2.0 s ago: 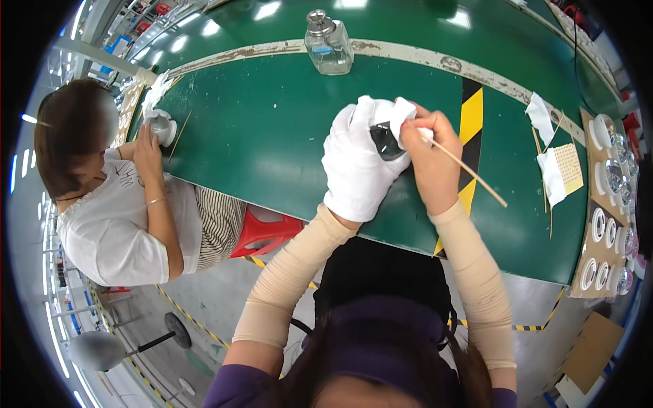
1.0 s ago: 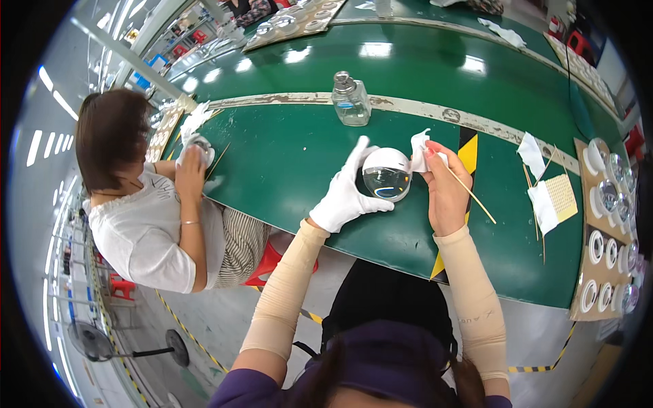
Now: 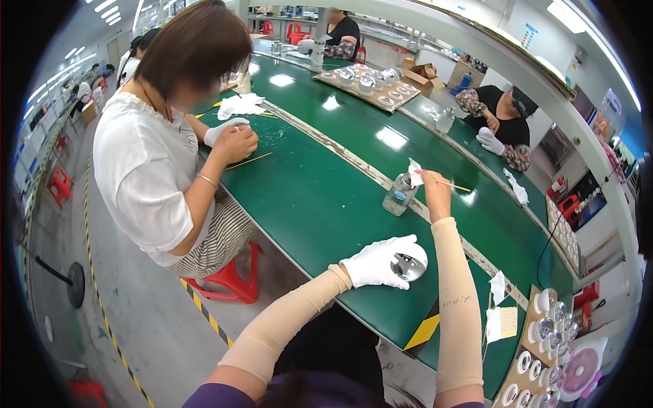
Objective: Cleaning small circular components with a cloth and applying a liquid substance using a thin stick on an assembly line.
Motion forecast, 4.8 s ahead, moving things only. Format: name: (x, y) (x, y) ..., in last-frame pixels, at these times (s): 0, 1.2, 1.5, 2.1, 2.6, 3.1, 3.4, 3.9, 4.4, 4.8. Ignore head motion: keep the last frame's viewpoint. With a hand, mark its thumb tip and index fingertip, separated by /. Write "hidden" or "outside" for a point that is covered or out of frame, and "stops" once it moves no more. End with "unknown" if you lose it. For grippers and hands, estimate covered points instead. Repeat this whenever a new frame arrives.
white cleaning cloth: (414, 172) (423, 170) (422, 171) (420, 176) (439, 263) (426, 270) (420, 276) (420, 283) (415, 273) (406, 273)
thin wooden stick: (447, 185) (456, 189) (452, 192) (446, 196) (462, 305) (436, 313) (433, 316) (436, 317) (438, 310) (427, 312)
left hand: (407, 287)/(412, 235) (407, 282)/(415, 231) (405, 282)/(414, 230) (406, 287)/(415, 239) (412, 283)/(402, 235) (409, 290)/(418, 249) (407, 290)/(415, 250) (410, 292)/(420, 260) (405, 270)/(404, 263) (407, 277)/(413, 233)
right hand: (420, 173)/(418, 171) (428, 176)/(427, 175) (427, 176)/(425, 176) (422, 179)/(422, 181) (447, 272)/(446, 270) (424, 278)/(425, 277) (418, 283)/(421, 282) (425, 288)/(426, 287) (428, 290)/(430, 287) (409, 281)/(411, 282)

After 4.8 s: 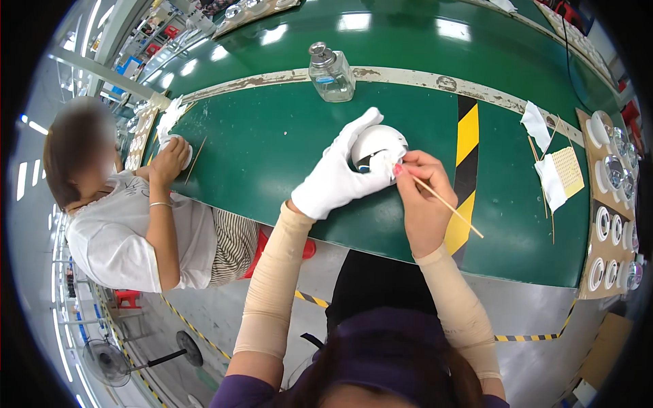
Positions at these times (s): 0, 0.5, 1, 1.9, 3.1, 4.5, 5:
white cleaning cloth: (387, 163) (406, 140) (387, 142) (403, 146) (409, 141) (409, 139) (394, 149)
left hand: (389, 168)/(366, 109) (397, 177)/(384, 124) (400, 177)/(378, 125) (405, 174)/(384, 118) (401, 182)/(379, 123) (396, 180)/(389, 117) (394, 185)/(375, 125)
right hand: (396, 172)/(400, 171) (398, 166)/(401, 166) (396, 163)/(397, 159) (402, 157)/(403, 160) (406, 158)/(410, 159) (413, 152)/(414, 151) (391, 165)/(390, 155)

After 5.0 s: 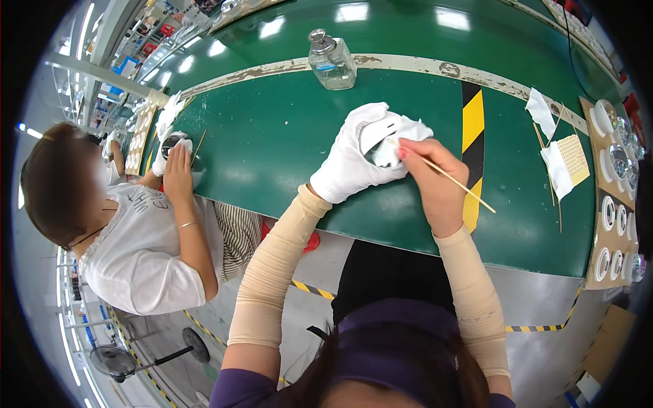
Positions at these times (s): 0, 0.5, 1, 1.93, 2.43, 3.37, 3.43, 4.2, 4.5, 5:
white cleaning cloth: (403, 140) (404, 133) (411, 126) (405, 139) (419, 128) (410, 137) (411, 139) (413, 133) stops
thin wooden stick: (452, 180) (463, 167) (451, 190) (451, 189) (466, 176) (461, 183) (463, 175) (469, 163) (465, 177) (465, 173)
right hand: (401, 156)/(399, 145) (409, 146)/(411, 143) (412, 142)/(413, 146) (412, 146)/(412, 146) (427, 137)/(425, 133) (411, 147)/(412, 141) (413, 147)/(414, 141) (415, 140)/(412, 135) (420, 139)/(418, 136) (411, 141)/(413, 138)

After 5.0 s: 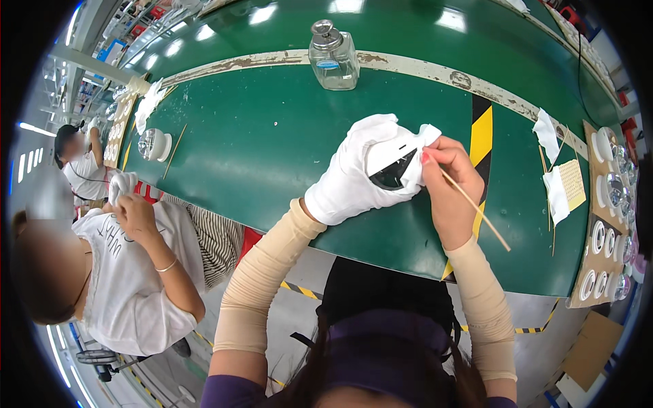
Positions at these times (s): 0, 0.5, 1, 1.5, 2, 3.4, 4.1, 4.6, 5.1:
white cleaning cloth: (420, 153) (417, 161) (416, 163) (416, 162) (405, 173) (390, 171) (409, 151) (400, 165) (395, 167)
thin wooden stick: (471, 204) (472, 208) (467, 214) (467, 211) (462, 216) (451, 213) (464, 212) (457, 222) (450, 226)
left hand: (412, 184)/(395, 129) (410, 185)/(396, 132) (410, 185)/(402, 140) (410, 182)/(396, 138) (404, 179)/(395, 136) (410, 186)/(401, 126) (412, 179)/(401, 126) (408, 180)/(408, 136) (409, 180)/(399, 133)
right hand: (418, 163)/(420, 160) (417, 166)/(423, 164) (414, 170)/(420, 171) (414, 170)/(419, 169) (410, 177)/(412, 178) (407, 177)/(410, 176) (420, 161)/(423, 163) (411, 171)/(415, 173) (407, 172)/(415, 174)

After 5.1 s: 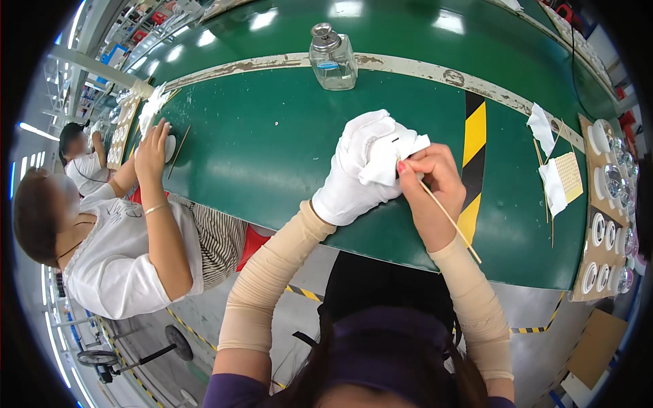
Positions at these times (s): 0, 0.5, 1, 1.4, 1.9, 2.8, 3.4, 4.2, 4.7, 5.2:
white cleaning cloth: (390, 159) (408, 142) (424, 133) (400, 59) (317, 30) (408, 85) (411, 149) (369, 170) (411, 142) (384, 163)
thin wooden stick: (446, 215) (454, 202) (483, 183) (477, 97) (389, 16) (460, 95) (465, 195) (410, 214) (457, 205) (428, 215)
left hand: (405, 173)/(392, 125) (406, 171)/(396, 127) (410, 176)/(392, 122) (411, 176)/(393, 120) (419, 183)/(390, 119) (414, 179)/(379, 105) (414, 176)/(401, 123) (402, 175)/(402, 135) (411, 176)/(384, 113) (412, 177)/(380, 121)
right hand: (402, 164)/(409, 165) (408, 155)/(416, 156) (445, 135)/(443, 133) (414, 47)/(409, 34) (328, 19)/(331, 15) (414, 79)/(412, 75) (412, 154)/(420, 154) (388, 174)/(394, 171) (418, 150)/(420, 150) (397, 164)/(403, 161)

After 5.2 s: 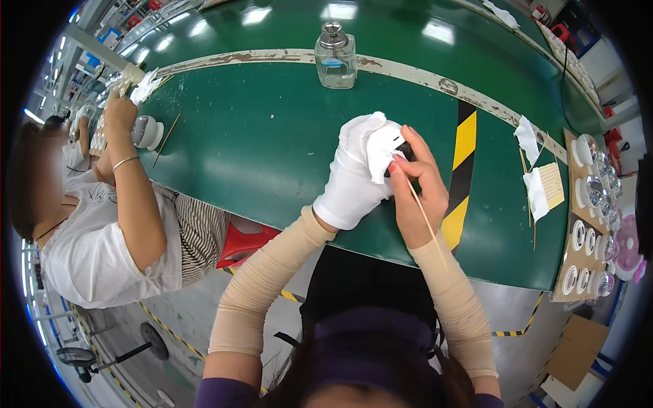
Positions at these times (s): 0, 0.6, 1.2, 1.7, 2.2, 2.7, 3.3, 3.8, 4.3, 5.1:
white cleaning cloth: (382, 159) (387, 159) (386, 159) (399, 143) (379, 163) (381, 163) (377, 160) (367, 175) (373, 179) (377, 174)
thin wooden stick: (421, 211) (429, 206) (428, 205) (440, 203) (427, 214) (428, 216) (416, 213) (414, 223) (413, 229) (413, 230)
left hand: (405, 175)/(379, 120) (400, 170)/(371, 118) (396, 170)/(370, 118) (396, 170)/(370, 120) (400, 177)/(369, 123) (398, 172)/(367, 121) (398, 175)/(369, 124) (402, 175)/(369, 121) (387, 181)/(376, 123) (393, 182)/(377, 122)
right hand: (393, 161)/(400, 159) (399, 159)/(401, 155) (399, 155)/(402, 151) (389, 159)/(395, 161) (391, 162)/(397, 163) (395, 157)/(400, 156) (392, 162)/(396, 156) (389, 165)/(391, 162) (380, 182)/(386, 176) (386, 172)/(393, 166)

